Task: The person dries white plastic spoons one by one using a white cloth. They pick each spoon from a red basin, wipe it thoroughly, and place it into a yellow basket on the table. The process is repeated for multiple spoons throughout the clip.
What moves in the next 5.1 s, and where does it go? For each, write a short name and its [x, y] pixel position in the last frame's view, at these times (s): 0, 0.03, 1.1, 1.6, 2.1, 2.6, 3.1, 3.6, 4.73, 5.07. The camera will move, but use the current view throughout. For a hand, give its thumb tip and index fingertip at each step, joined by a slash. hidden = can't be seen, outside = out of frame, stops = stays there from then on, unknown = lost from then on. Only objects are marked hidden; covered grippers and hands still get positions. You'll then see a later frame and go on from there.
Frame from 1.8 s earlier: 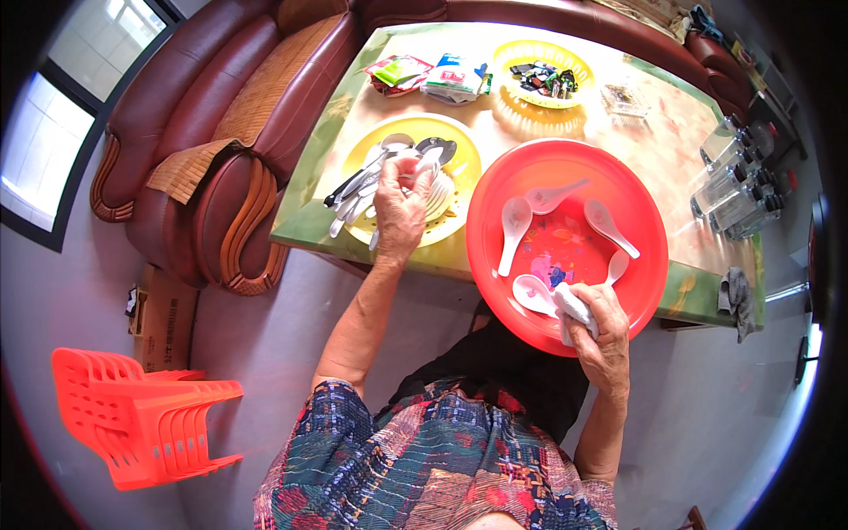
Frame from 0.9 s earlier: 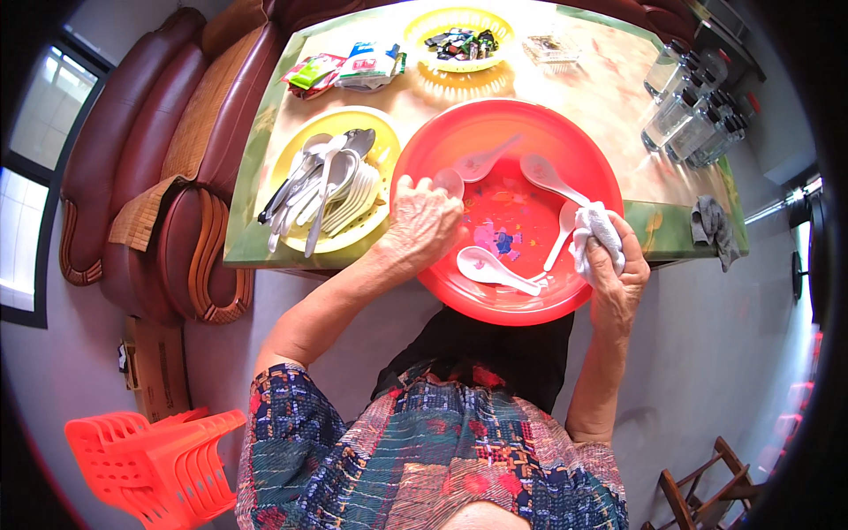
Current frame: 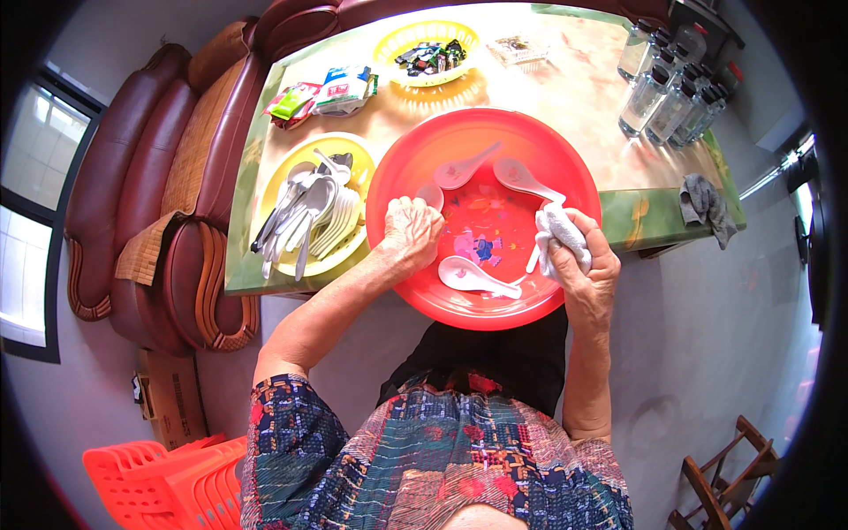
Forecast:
white cloth: [560, 237] [560, 237] [574, 238] [572, 237] [539, 195] [491, 227] [525, 169] [489, 243] [487, 229] [522, 215]
white soup spoon with flower print: [428, 201] [428, 201] [455, 168] [463, 166] [487, 184] [491, 188] [492, 208] [488, 191] [491, 196] [503, 240]
left hand: [423, 235]/[421, 225] [423, 234]/[421, 225] [423, 187]/[433, 166] [440, 185]/[434, 185] [467, 208]/[470, 227] [458, 204]/[493, 228] [470, 206]/[496, 243] [459, 198]/[505, 225] [484, 223]/[494, 253] [491, 248]/[488, 285]
right hand: [553, 243]/[558, 215] [553, 243]/[558, 216] [569, 239]/[576, 211] [569, 239]/[578, 211] [530, 206]/[543, 166] [493, 241]/[483, 206] [521, 191]/[522, 155] [486, 261]/[475, 226] [485, 241]/[488, 202] [534, 201]/[512, 189]

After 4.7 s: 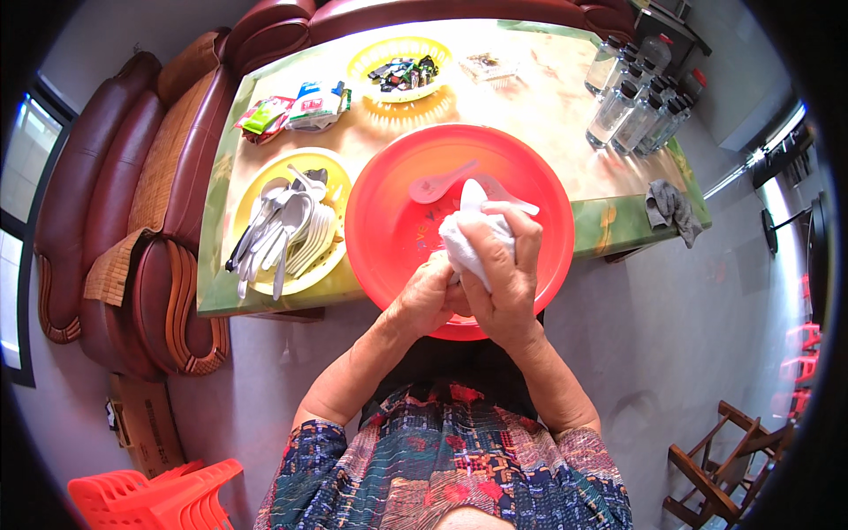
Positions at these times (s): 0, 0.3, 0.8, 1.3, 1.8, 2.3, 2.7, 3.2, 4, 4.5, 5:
white cloth: [472, 241] [502, 227] [529, 231] [536, 215] [511, 237] [506, 231] [500, 241] [477, 236] [474, 257] [491, 205] [464, 240]
white soup spoon with flower print: [472, 209] [486, 251] [477, 225] [491, 229] [500, 217] [479, 229] [449, 230] [441, 230] [433, 207] [454, 221] [470, 213]
left hand: [464, 236]/[475, 265] [475, 260]/[472, 296] [463, 232]/[461, 242] [477, 248]/[481, 252] [489, 254]/[486, 244] [480, 237]/[481, 211] [446, 226]/[449, 208] [443, 229]/[444, 220] [442, 218]/[457, 213] [453, 250]/[463, 246] [431, 227]/[458, 281]
right hand: [469, 253]/[474, 215] [515, 213]/[492, 202] [509, 235]/[526, 200] [529, 203]/[526, 193] [501, 219]/[498, 204] [487, 239]/[485, 216] [480, 249]/[481, 225] [464, 247]/[470, 217] [458, 260]/[461, 237] [484, 227]/[485, 193] [464, 246]/[459, 222]

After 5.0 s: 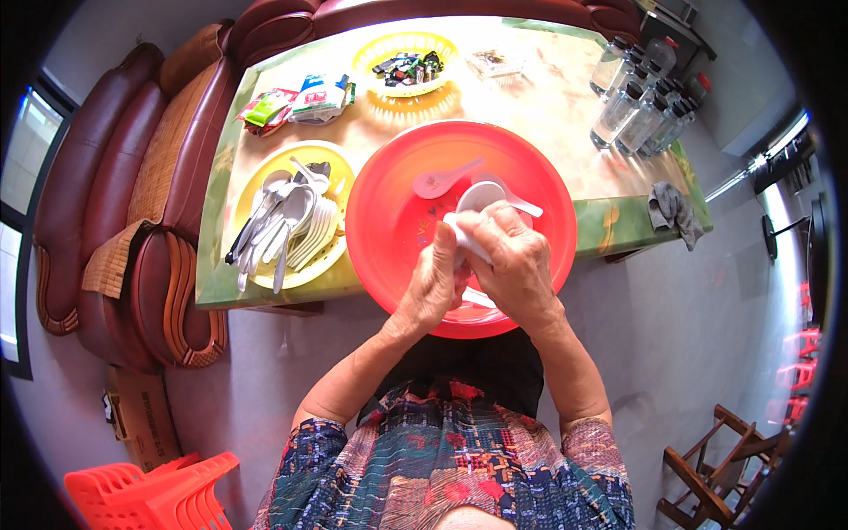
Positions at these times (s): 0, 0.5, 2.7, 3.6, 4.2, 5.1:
white cloth: [468, 236] [523, 197] [538, 195] [465, 295] [454, 243] [471, 290]
white soup spoon with flower print: [474, 209] [466, 217] [465, 218] [439, 208] [417, 192] [282, 213]
left hand: [435, 222]/[461, 277] [459, 232]/[457, 221] [448, 229]/[469, 223] [431, 213]/[458, 208] [413, 199]/[429, 174] [281, 224]/[267, 210]
right hand: [468, 242]/[463, 218] [505, 212]/[520, 175] [529, 185]/[540, 171] [469, 289]/[464, 257] [447, 256]/[442, 237] [469, 292]/[463, 270]

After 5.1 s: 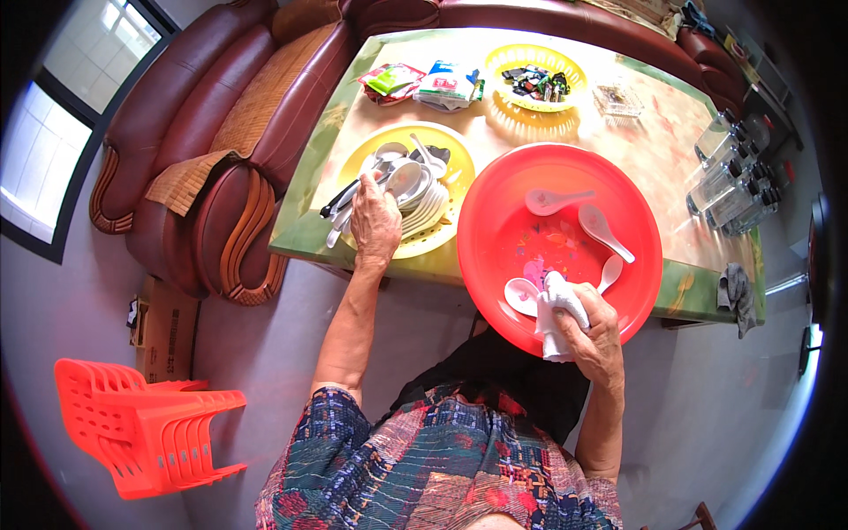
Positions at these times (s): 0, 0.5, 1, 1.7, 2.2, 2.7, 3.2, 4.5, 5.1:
white cloth: [559, 313] [587, 301] [649, 295] [646, 293] [646, 295] [642, 287] [669, 250] [587, 269] [587, 261]
white soup spoon with flower print: [395, 184] [412, 178] [415, 186] stops
white soup spoon with red flower print: [529, 299] [529, 299] [552, 313] [551, 272] [584, 205] [578, 210] [576, 214] [592, 250] [585, 249]
left hand: [387, 194]/[378, 176] [414, 186]/[402, 169] [544, 311]/[557, 300] [561, 239]/[553, 243] [547, 190]/[542, 176] [532, 217]/[521, 215] [531, 224]/[517, 224] [570, 277]/[579, 257] [565, 280]/[575, 253]
right hand: [557, 314]/[558, 292] [591, 299]/[588, 280] [664, 291]/[656, 268] [663, 290]/[651, 269] [662, 292]/[652, 270] [657, 286]/[650, 264] [666, 244]/[669, 227] [578, 280]/[591, 251] [583, 276]/[587, 246]

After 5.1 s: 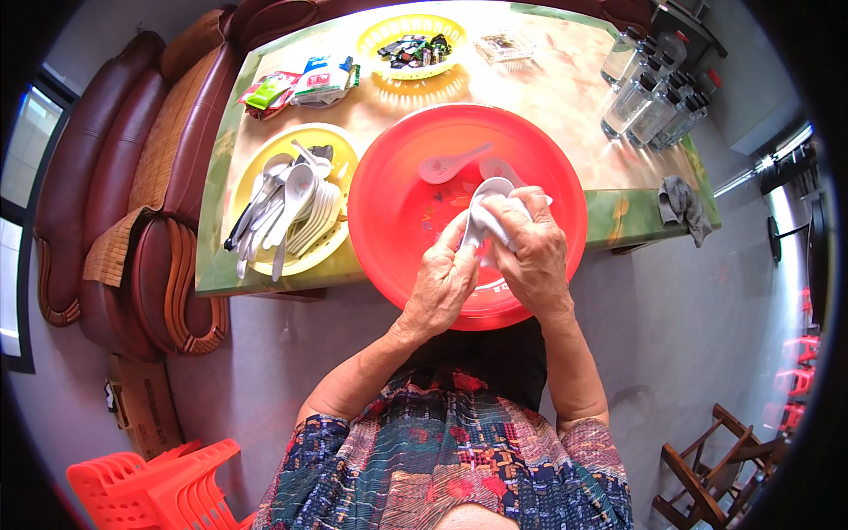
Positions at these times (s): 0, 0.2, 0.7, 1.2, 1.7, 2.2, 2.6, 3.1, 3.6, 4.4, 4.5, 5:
white cloth: [496, 219] [495, 252] [503, 232] [516, 193] [504, 232] [548, 211] [519, 203] [540, 191] [526, 206] [525, 224] [547, 213] [502, 245]
white soup spoon with red flower print: [484, 208] [495, 211] [492, 207] [497, 230] [486, 188] [519, 248] [495, 231] [510, 232] [500, 218] [505, 238] [513, 226] [500, 194]
left hand: [476, 245]/[482, 213] [472, 253]/[485, 217] [477, 247]/[480, 210] [484, 264]/[499, 222] [475, 221]/[492, 219] [495, 258]/[514, 271] [498, 252]/[503, 222] [495, 265]/[507, 239] [488, 238]/[504, 218] [494, 258]/[507, 241] [492, 255]/[506, 240] [472, 215]/[481, 186]
right hand: [496, 236]/[490, 203] [489, 261]/[478, 232] [502, 240]/[507, 209] [508, 208]/[517, 177] [505, 220]/[501, 200] [545, 196]/[534, 164] [508, 202]/[516, 170] [533, 181]/[527, 163] [553, 200]/[521, 187] [523, 220]/[524, 193] [553, 197]/[541, 179] [492, 237]/[495, 202]

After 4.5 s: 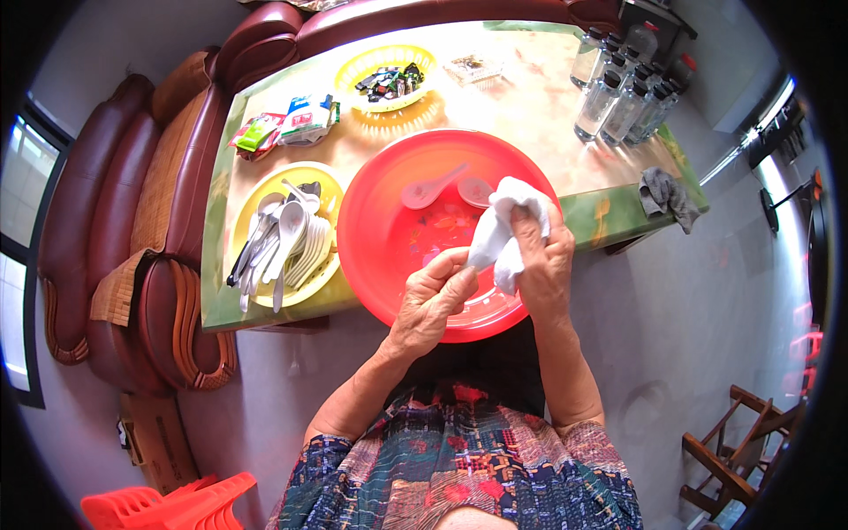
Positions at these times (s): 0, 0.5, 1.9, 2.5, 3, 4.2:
white cloth: [517, 223] [479, 258] [455, 258] [488, 214] [460, 230] [459, 269]
white soup spoon with red flower print: [488, 240] [472, 211] [446, 221] [479, 259] [448, 253] [439, 208]
left hand: [470, 269]/[483, 253] [447, 233]/[455, 206] [444, 237]/[457, 224] [468, 254]/[477, 234] [414, 228]/[466, 235] [416, 220]/[447, 207]
right hand: [520, 207]/[508, 191] [469, 253]/[468, 219] [459, 262]/[455, 235] [484, 193]/[476, 185] [460, 234]/[460, 201] [443, 268]/[448, 249]

